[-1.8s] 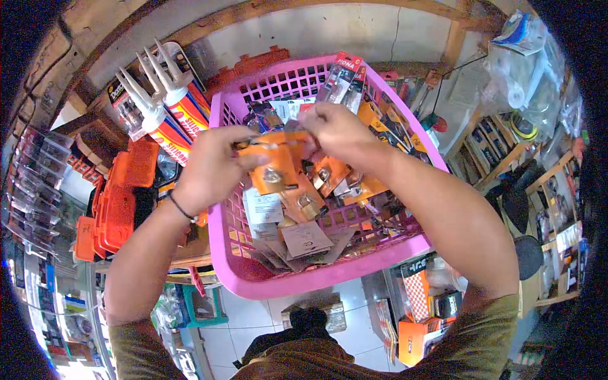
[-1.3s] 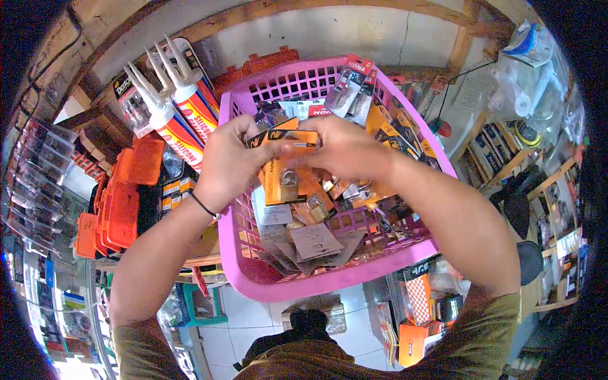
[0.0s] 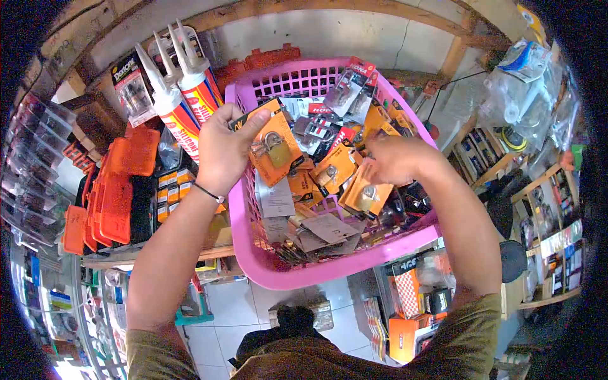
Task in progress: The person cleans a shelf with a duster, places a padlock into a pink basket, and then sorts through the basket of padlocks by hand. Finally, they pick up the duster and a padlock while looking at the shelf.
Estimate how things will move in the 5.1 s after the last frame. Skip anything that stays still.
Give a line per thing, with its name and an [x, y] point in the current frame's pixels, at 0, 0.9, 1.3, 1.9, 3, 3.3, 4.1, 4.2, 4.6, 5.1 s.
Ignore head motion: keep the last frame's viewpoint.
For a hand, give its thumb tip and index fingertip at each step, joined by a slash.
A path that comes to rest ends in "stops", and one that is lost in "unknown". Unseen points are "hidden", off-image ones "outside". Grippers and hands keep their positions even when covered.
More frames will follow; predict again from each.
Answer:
orange carded brass padlock: [272, 142] [270, 142] [256, 129] [253, 131] [246, 129] [254, 133] [267, 139] stops
blue carded brass padlock: hidden hidden hidden [320, 160] [340, 111] [326, 123] [285, 113] stops
left hand: [265, 113]/[242, 133] [263, 112]/[243, 133] [230, 99]/[223, 128] [231, 101]/[221, 129] [221, 103]/[215, 128] [233, 103]/[224, 130] [260, 113]/[240, 134] stops
right hand: [375, 184]/[377, 164] [369, 162]/[371, 154] [295, 207]/[293, 185] [333, 155]/[327, 161] [350, 107]/[354, 108] [348, 135]/[328, 122] [348, 211]/[334, 211] [351, 215]/[337, 215] [330, 241]/[320, 223] [337, 187]/[328, 179]

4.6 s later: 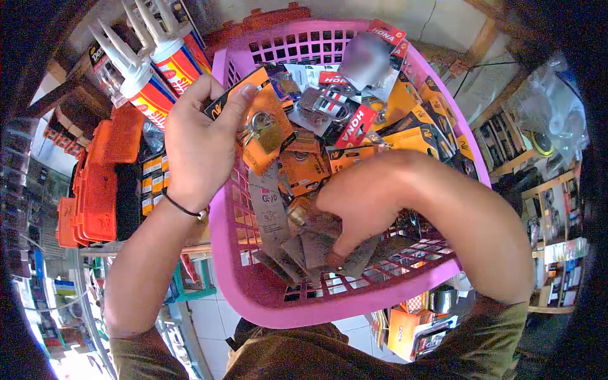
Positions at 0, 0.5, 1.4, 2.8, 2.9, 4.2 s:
left hand: [251, 89]/[224, 115] [251, 87]/[224, 114] [258, 91]/[226, 117] [254, 90]/[234, 99] [254, 90]/[234, 99] [250, 92]/[229, 105]
right hand: [339, 264]/[327, 232] [352, 189]/[341, 174] [327, 249]/[316, 227] [307, 199]/[314, 190] [303, 202]/[313, 192] [291, 204]/[304, 190]

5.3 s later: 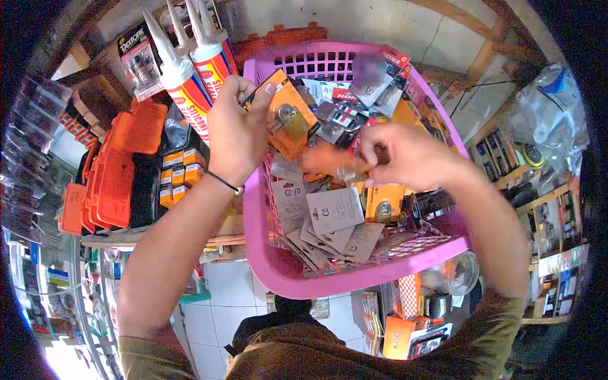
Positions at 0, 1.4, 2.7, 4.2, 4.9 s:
orange carded padlock: [335, 164] [385, 174] stops
left hand: [272, 90]/[255, 102] [283, 96]/[266, 105] [279, 95]/[261, 102] [281, 95]/[263, 104] [277, 91]/[262, 100]
right hand: [375, 171]/[376, 164] [419, 182]/[424, 168] [353, 238]/[297, 219] [328, 240]/[301, 198] [289, 198]/[287, 182]

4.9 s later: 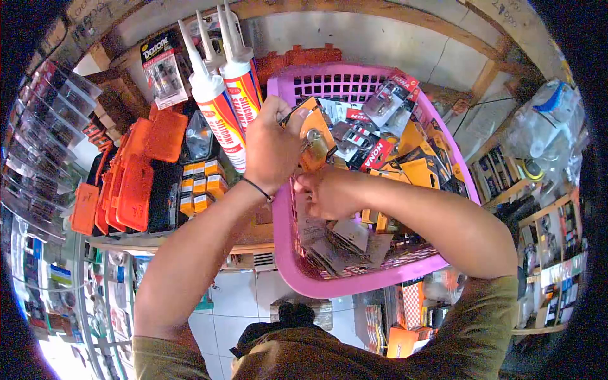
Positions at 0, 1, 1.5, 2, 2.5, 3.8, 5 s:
orange carded brass padlock: [314, 137] [310, 136] [317, 138] [335, 136] [332, 136] [319, 136] [339, 165]
orange carded padlock: [391, 191] [391, 191] [391, 191] [391, 191] [391, 191] [391, 191] [376, 204]
blue carded small padlock: [306, 207] [355, 174] [393, 194] [433, 189] [429, 193] [379, 133] [313, 114]
left hand: [303, 113]/[289, 120] [297, 109]/[282, 117] [299, 114]/[286, 121] [308, 113]/[295, 123] [308, 113]/[296, 122] [295, 108]/[282, 119] [333, 147]/[325, 138]
right hand: [308, 210]/[306, 195] [366, 161]/[363, 153] [407, 183]/[400, 173] [447, 168]/[434, 159] [440, 190]/[439, 185] [402, 125]/[402, 131] [382, 195]/[396, 188]

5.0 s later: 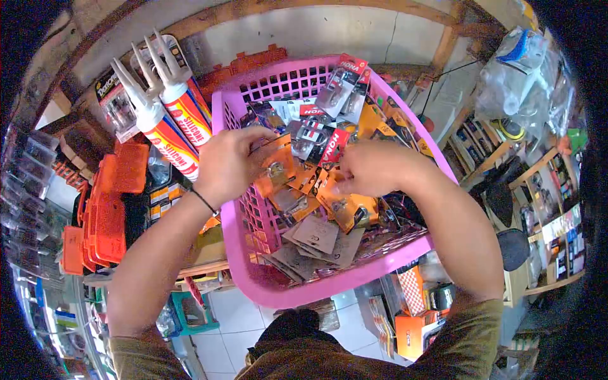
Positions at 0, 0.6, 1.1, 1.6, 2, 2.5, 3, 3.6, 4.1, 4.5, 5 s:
orange carded brass padlock: [275, 167] [276, 170] [279, 187] [290, 201] stops
orange carded padlock: [337, 199] [332, 143] [344, 175] [348, 178] [347, 201] [322, 182] [327, 194] stops
left hand: [276, 149]/[268, 142] [271, 154]/[263, 149] [271, 169]/[272, 161] [308, 167]/[308, 139] [346, 202]/[349, 171] [318, 171]/[337, 154] [326, 165]/[349, 131] [294, 247]/[293, 248] [313, 232]/[314, 230] [309, 250]/[305, 245] [261, 144]/[267, 141]
right hand: [340, 189]/[356, 178] [353, 155]/[361, 153] [371, 179]/[370, 166] [375, 184]/[375, 167] [381, 157]/[384, 147] [381, 144]/[382, 137] [383, 164]/[386, 155] [380, 157]/[384, 151] [375, 155]/[375, 150] [371, 156]/[374, 151] [373, 158]/[376, 117]

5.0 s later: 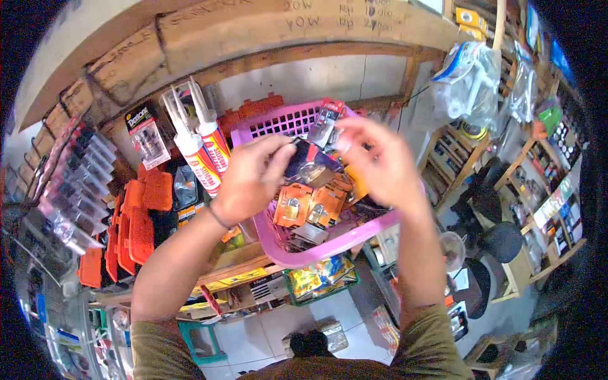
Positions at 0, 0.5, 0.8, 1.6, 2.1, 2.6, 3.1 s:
dark carded brass padlock: [310, 164] [224, 338] [195, 366] outside [177, 367] [155, 343] [144, 345]
black feather duster: hidden hidden hidden [269, 303] [209, 333] [212, 309] [206, 309]
left hand: [291, 150]/[291, 151] [187, 327]/[225, 307] [169, 361]/[186, 345] outside/[186, 371] [151, 355]/[159, 329] [135, 347]/[135, 322] [126, 345]/[128, 320]
right hand: [341, 148]/[343, 134] [239, 334]/[236, 344] [244, 319]/[251, 327] [328, 334]/[337, 334] [278, 364]/[285, 356] [271, 358]/[282, 357] [266, 356]/[281, 353]

